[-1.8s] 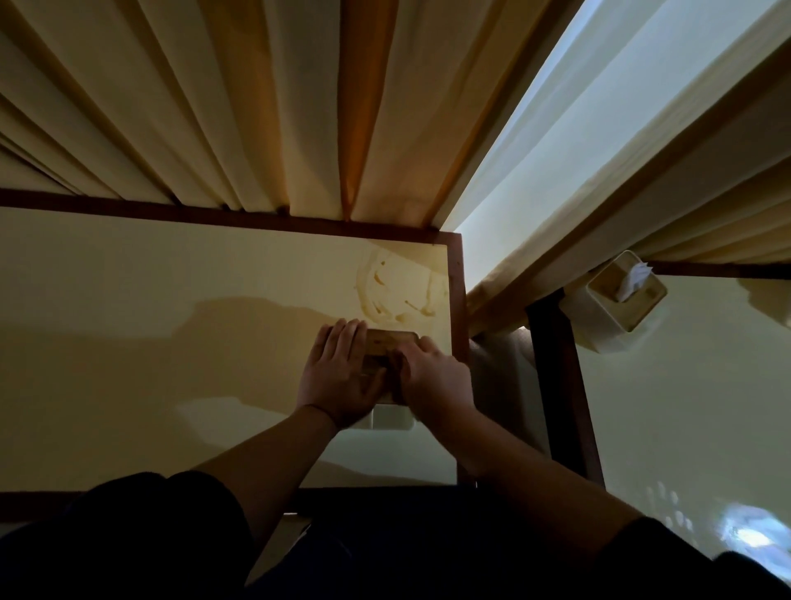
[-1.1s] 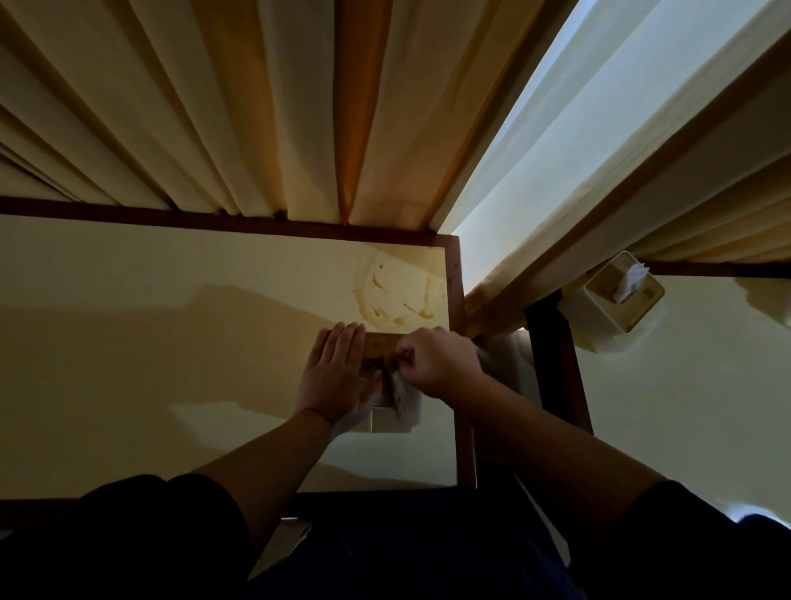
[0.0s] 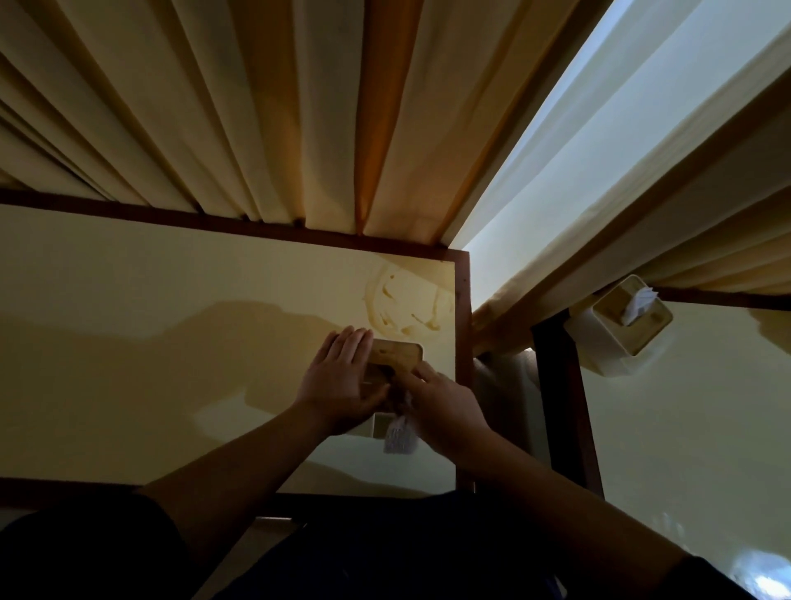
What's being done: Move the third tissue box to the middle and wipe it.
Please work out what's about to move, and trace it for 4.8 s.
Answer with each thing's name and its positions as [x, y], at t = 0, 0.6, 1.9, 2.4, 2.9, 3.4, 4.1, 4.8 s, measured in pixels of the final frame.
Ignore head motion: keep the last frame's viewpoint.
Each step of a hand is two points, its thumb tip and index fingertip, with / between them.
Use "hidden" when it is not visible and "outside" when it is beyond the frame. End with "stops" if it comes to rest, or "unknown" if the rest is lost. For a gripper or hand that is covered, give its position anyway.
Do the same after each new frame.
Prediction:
white tissue box with wooden lid: [376, 384] [381, 402] [396, 388] stops
brownish-gray wiping cloth: [400, 433] [428, 448] [429, 387] [430, 452] [432, 411] [422, 390] [430, 410] [427, 450]
left hand: [393, 381]/[368, 328] [353, 397]/[418, 352] [403, 377]/[390, 337] [402, 372]/[386, 336] [406, 379]/[388, 336] [404, 373]/[386, 335] stops
right hand: [396, 402]/[391, 383] [432, 421]/[426, 415] [427, 339]/[426, 352] [423, 424]/[418, 404] [423, 353]/[427, 357] [420, 389]/[424, 367] [428, 367]/[433, 372] [422, 433]/[420, 414]

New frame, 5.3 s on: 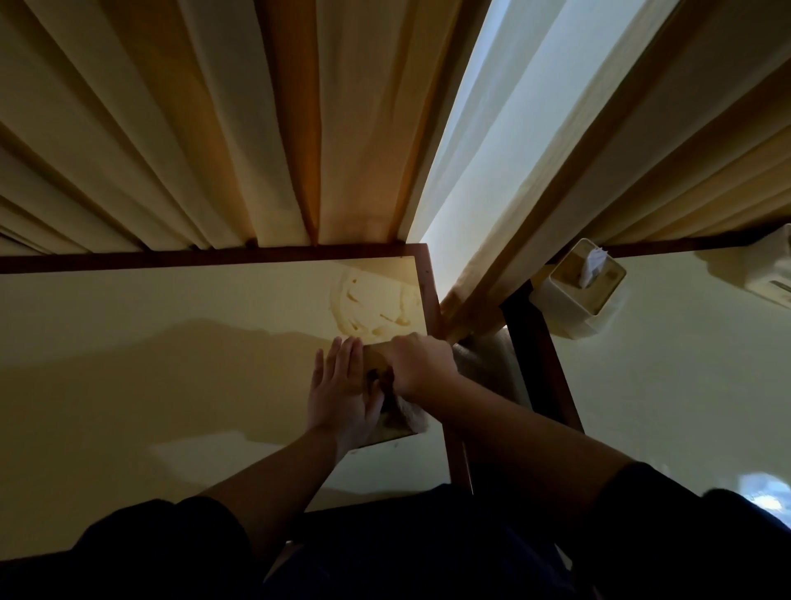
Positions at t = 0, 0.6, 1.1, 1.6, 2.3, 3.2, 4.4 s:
brownish-gray wiping cloth: [410, 413] [414, 425] [414, 441] [413, 443] [411, 447] [417, 416] [388, 395]
left hand: [378, 380]/[356, 342] [376, 379]/[354, 345] [377, 385]/[356, 352] [378, 378]/[355, 342] [377, 379]/[355, 341] [376, 401]/[346, 377] [372, 395]/[349, 363]
right hand: [391, 359]/[398, 362] [403, 418]/[396, 390] [392, 388]/[407, 383] [390, 361]/[395, 345] [396, 411]/[395, 390] [419, 398]/[406, 390] [380, 355]/[383, 368]

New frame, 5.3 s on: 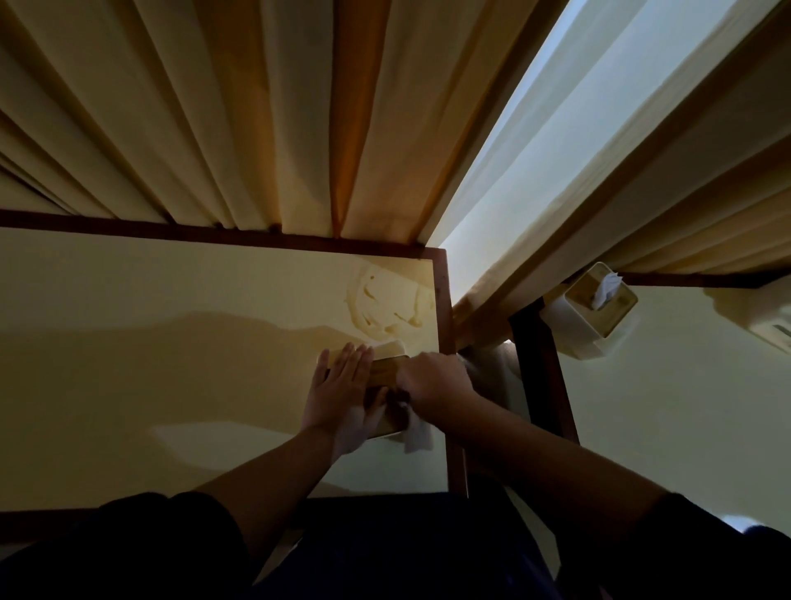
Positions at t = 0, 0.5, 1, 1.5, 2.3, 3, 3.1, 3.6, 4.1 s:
brownish-gray wiping cloth: [417, 429] [407, 407] [411, 436] [411, 427] [412, 412] [410, 440] [408, 440] [404, 401] [412, 448]
right hand: [402, 381]/[411, 385] [405, 408]/[397, 387] [400, 383]/[409, 385] [392, 391]/[393, 368] [402, 360]/[404, 369] [399, 432]/[397, 415] [402, 422]/[407, 416] [402, 360]/[399, 366] [404, 425]/[391, 404]

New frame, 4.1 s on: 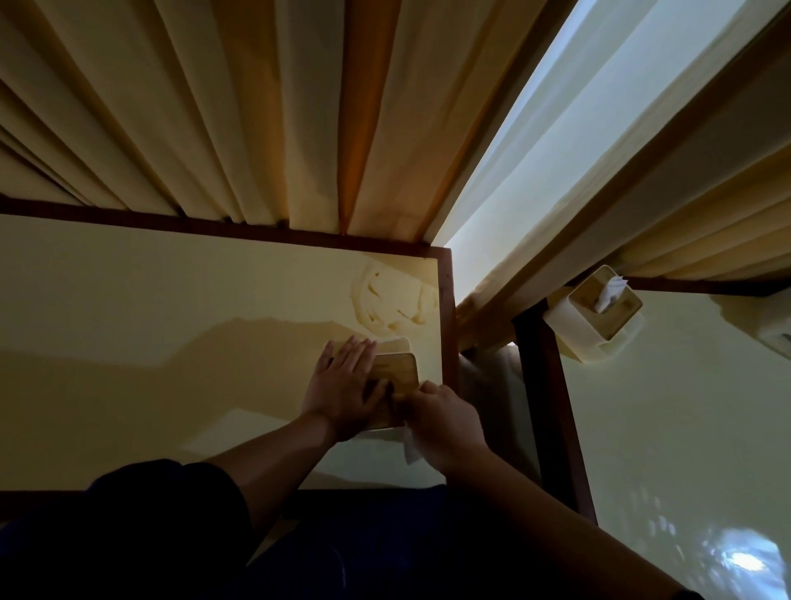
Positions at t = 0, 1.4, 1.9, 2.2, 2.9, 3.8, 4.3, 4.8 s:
white tissue box with wooden lid: [370, 386] [388, 373] [387, 376] [381, 372] stops
brownish-gray wiping cloth: [412, 443] [410, 412] [419, 413] [413, 412] [414, 421] [414, 327] [405, 424] [412, 382]
left hand: [386, 377]/[373, 341] [392, 364]/[381, 318] [384, 358]/[366, 332] [382, 357]/[370, 326] [381, 357]/[369, 326] [387, 357]/[373, 325] [385, 357]/[375, 323] [383, 361]/[377, 327]
right hand: [404, 419]/[392, 398] [415, 399]/[415, 380] [416, 409]/[407, 400] [406, 358]/[416, 376] [409, 411]/[402, 385] [394, 352]/[394, 328] [407, 409]/[403, 410] [406, 335]/[405, 345]

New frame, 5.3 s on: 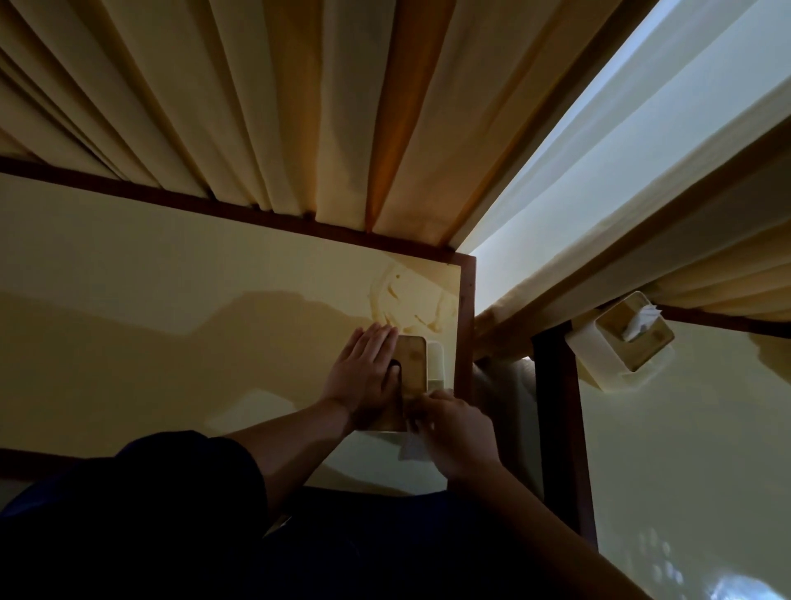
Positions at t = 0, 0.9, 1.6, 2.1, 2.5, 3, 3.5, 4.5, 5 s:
white tissue box with wooden lid: [392, 384] [390, 383] [392, 382] [388, 383] [390, 383] [356, 381] [361, 378] stops
brownish-gray wiping cloth: [414, 442] [434, 357] [427, 420] [437, 377] [418, 425] [431, 436] [419, 390] [408, 385] [407, 356]
left hand: [396, 363]/[391, 330] [395, 363]/[391, 331] [394, 365]/[392, 332] [394, 364]/[390, 335] [391, 364]/[389, 332] [362, 366]/[355, 324] [371, 376]/[361, 330] [371, 375]/[358, 330] [384, 385]/[357, 331]
right hand: [415, 417]/[407, 411] [410, 370]/[408, 366] [418, 356]/[421, 363] [410, 400]/[408, 381] [401, 431]/[423, 412] [443, 425]/[437, 416] [410, 400]/[410, 370] [408, 386]/[416, 354] [422, 348]/[413, 322]

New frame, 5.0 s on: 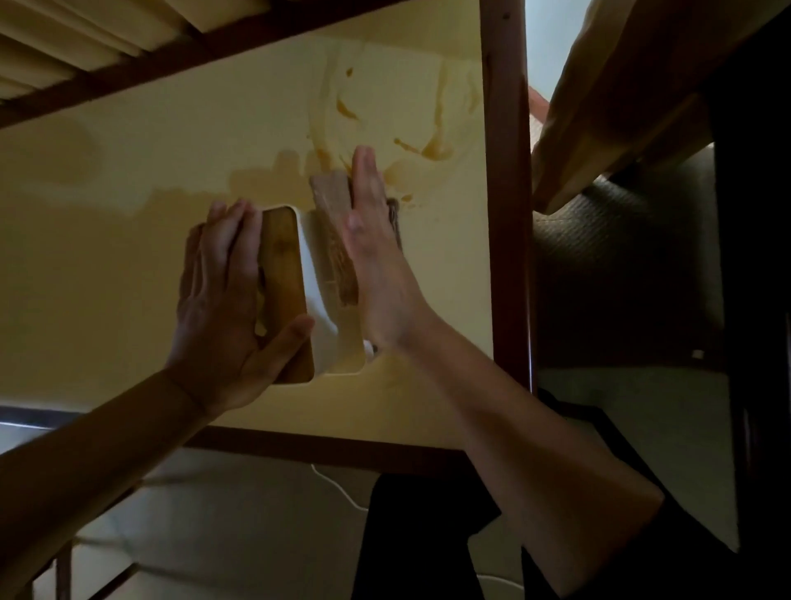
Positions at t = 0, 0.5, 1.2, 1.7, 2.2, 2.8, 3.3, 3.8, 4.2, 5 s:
white tissue box with wooden lid: [282, 294] [280, 293] [281, 296] [279, 299] [280, 295] [277, 294] [271, 293] [274, 293] [276, 294] [263, 291]
brownish-gray wiping cloth: [346, 233] [353, 340] [353, 353] [345, 241] [352, 326] [350, 344] [340, 275] [346, 318] [343, 237] [357, 299]
left hand: [309, 301]/[247, 214] [322, 312]/[250, 212] [323, 317]/[252, 208] [322, 316]/[253, 210] [320, 314]/[255, 208] [319, 314]/[253, 208] [313, 311]/[245, 209] [314, 315]/[246, 210] [324, 320]/[254, 211] [291, 252]/[193, 209]
right hand: [345, 211]/[363, 157] [350, 324]/[375, 257] [349, 353]/[368, 274] [338, 226]/[365, 168] [347, 312]/[368, 243] [357, 332]/[363, 261] [342, 255]/[357, 205] [339, 310]/[362, 250] [340, 220]/[356, 170] [369, 275]/[368, 215]

